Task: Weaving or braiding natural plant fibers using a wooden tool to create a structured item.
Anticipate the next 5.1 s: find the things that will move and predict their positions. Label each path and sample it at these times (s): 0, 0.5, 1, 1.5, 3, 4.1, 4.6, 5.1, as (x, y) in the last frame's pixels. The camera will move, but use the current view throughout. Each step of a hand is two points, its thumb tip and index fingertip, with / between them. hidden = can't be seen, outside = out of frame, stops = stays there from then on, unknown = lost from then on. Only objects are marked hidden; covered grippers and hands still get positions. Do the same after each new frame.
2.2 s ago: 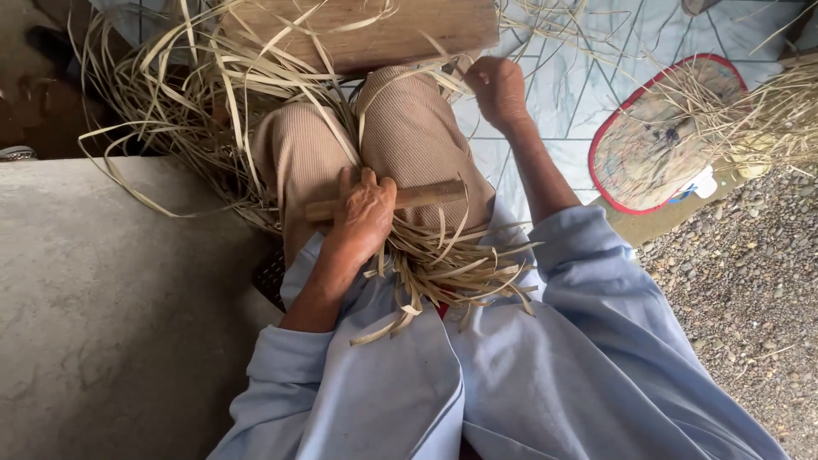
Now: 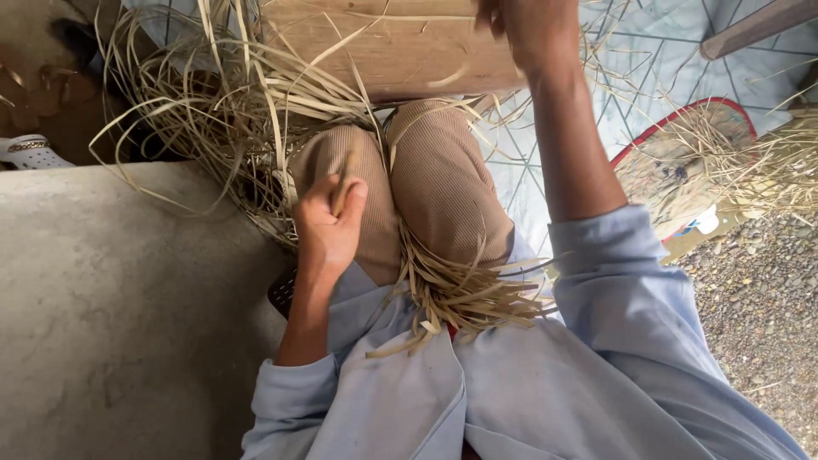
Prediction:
flat bamboo scraper: (344, 183) (256, 179) (121, 204) (23, 240) (122, 211) outside (32, 212) (345, 187)
few long dried leaf strips: hidden (316, 184) (315, 162) (380, 67) (473, 80) (468, 83) (451, 96) (426, 110)
left hand: (360, 191)/(361, 196) (323, 165)/(329, 154) (157, 156)/(166, 153) (3, 164)/outside (186, 220)/(187, 214) outside (93, 210)/outside (391, 186)/(388, 179)
right hand: outside (422, 219)/(407, 210) (526, 160)/(513, 170) (511, 146)/(500, 154) (485, 143)/(473, 152) (484, 140)/(473, 153) (471, 150)/(472, 172) (441, 185)/(444, 196)

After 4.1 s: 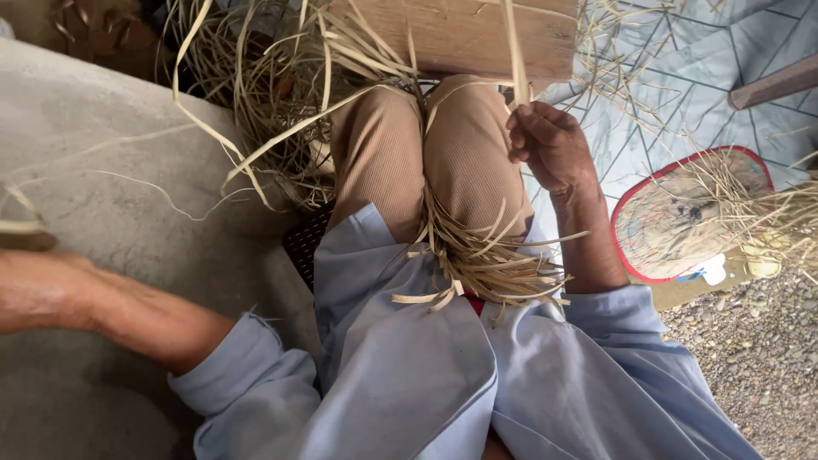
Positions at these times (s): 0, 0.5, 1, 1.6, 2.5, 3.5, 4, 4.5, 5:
flat bamboo scraper: (19, 239) (98, 85) (385, 124) (131, 44) (488, 99) (401, 40) (527, 116) (390, 9) (555, 150)
few long dried leaf strips: (515, 51) (499, 55) (474, 63) (421, 105) (505, 131) (481, 116) (544, 90) (468, 146) (313, 87)
left hand: (12, 206)/(10, 199) (149, 102)/(45, 81) (429, 130)/(426, 127) outside/(140, 3) (508, 118)/(479, 133) (434, 48)/(405, 86) (541, 128)/(502, 136) outside/(403, 29) (562, 156)/(569, 133)
right hand: (520, 109)/(507, 121) (509, 112)/(505, 134) (475, 140)/(475, 152) (525, 167)/(527, 170) (492, 162)/(493, 177) (520, 154)/(516, 182) (490, 161)/(496, 185) (527, 221)/(534, 247) (506, 190)/(502, 206)

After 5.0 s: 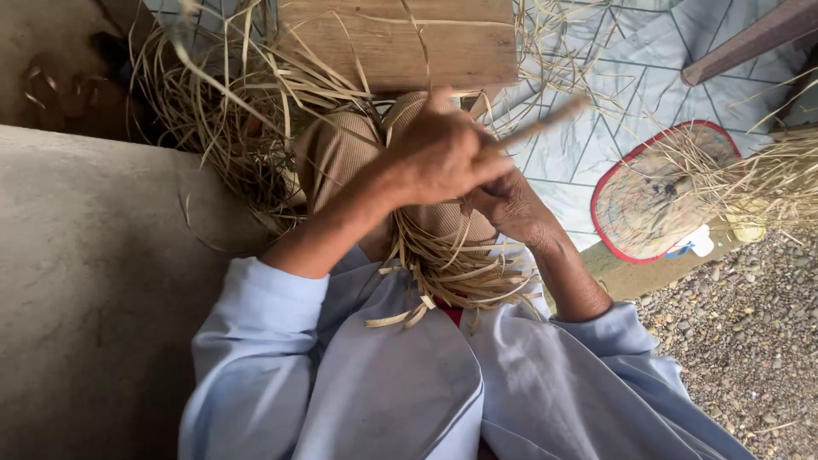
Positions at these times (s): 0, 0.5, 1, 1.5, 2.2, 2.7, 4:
flat bamboo scraper: (498, 146) (448, 57) (281, 30) (439, 213) (309, 14) (288, 7) (342, 24)
few long dried leaf strips: (262, 118) (437, 163) (478, 134) (441, 107) (396, 122) (468, 120) (422, 132)
left hand: (506, 151)/(509, 128) (462, 53)/(465, 36) outside (477, 164)/(478, 153) outside/(333, 29) outside/(308, 12) (378, 5)/(359, 38)
right hand: (464, 189)/(463, 205) (482, 217)/(498, 244) (544, 170)/(527, 190) (477, 157)/(470, 175) (470, 210)/(471, 237) (511, 176)/(501, 200) (485, 205)/(483, 228)

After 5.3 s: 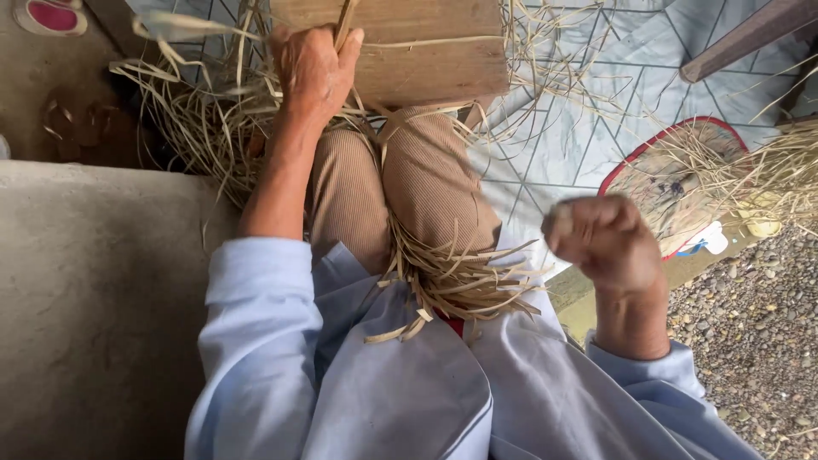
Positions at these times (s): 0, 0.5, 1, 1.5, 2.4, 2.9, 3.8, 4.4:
flat bamboo scraper: (343, 36) (473, 166) (323, 32) (495, 157) (335, 28) (482, 174) (498, 152) (452, 100)
few long dried leaf strips: (364, 125) (471, 110) (419, 152) (432, 110) (365, 120) (469, 114) (428, 113) (480, 180)
left hand: (359, 25)/(346, 51) (512, 138)/(502, 129) (339, 14)/(341, 35) (522, 160)/(523, 130) (356, 19)/(340, 55) (502, 146)/(505, 140) (517, 154)/(516, 121) (475, 78)/(460, 115)
right hand: (552, 220)/(551, 242) (508, 164)/(504, 185) (483, 239)/(499, 269) (485, 189)/(488, 207) (534, 231)/(529, 250) (503, 175)/(500, 196) (492, 202)/(505, 230) (514, 272)/(516, 283)

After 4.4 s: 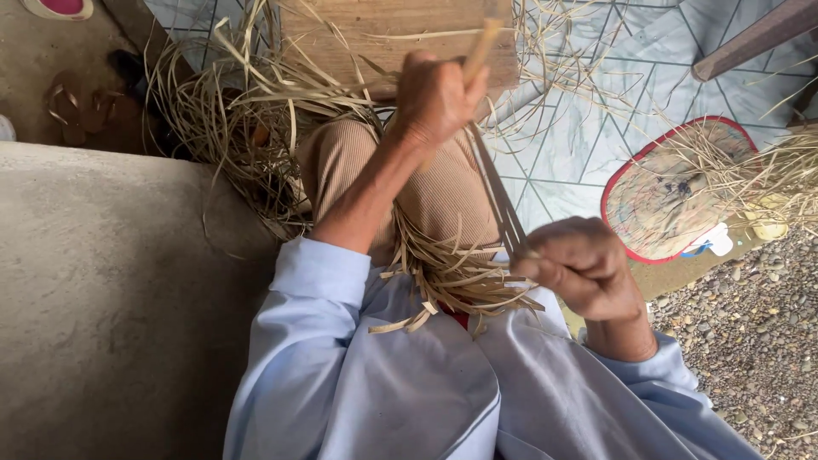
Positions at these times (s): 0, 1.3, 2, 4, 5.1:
flat bamboo scraper: (460, 92) (264, 112) (489, 147) hidden (401, 93)
few long dried leaf strips: (488, 172) (367, 135) (390, 132) (343, 117) (437, 146)
left hand: (484, 70)/(468, 107) (288, 93)/(284, 115) (499, 141)/(476, 167) unknown
right hand: (521, 264)/(523, 275) (512, 181)/(513, 195) (469, 182)/(471, 199) (525, 174)/(514, 184) (484, 197)/(484, 221)

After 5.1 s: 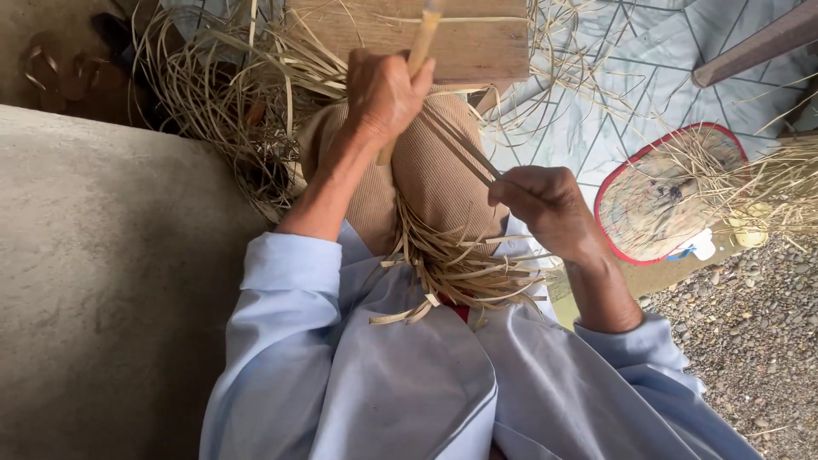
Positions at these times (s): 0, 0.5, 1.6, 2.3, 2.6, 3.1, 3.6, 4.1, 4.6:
flat bamboo scraper: (412, 74) (289, 48) (364, 48) (422, 78) (505, 166) (332, 50) (497, 177) (396, 75) (485, 110)
few long dried leaf strips: (447, 132) (394, 136) (432, 128) (443, 164) (407, 125) (421, 159) (384, 141) (453, 181) (497, 167)
left hand: (432, 59)/(413, 96) (308, 32)/(295, 62) (383, 23)/(385, 53) (438, 90)/(415, 112) (521, 166)/(489, 180) (346, 39)/(343, 41) (511, 187)/(493, 192) (411, 64)/(406, 65) (504, 120)/(456, 147)
right hand: (494, 187)/(493, 211) (532, 224)/(526, 241) (483, 196)/(481, 221) (483, 201)/(482, 219) (485, 197)/(499, 224) (532, 259)/(521, 267) (487, 203)/(508, 227) (583, 302)/(561, 304) (514, 184)/(521, 205)

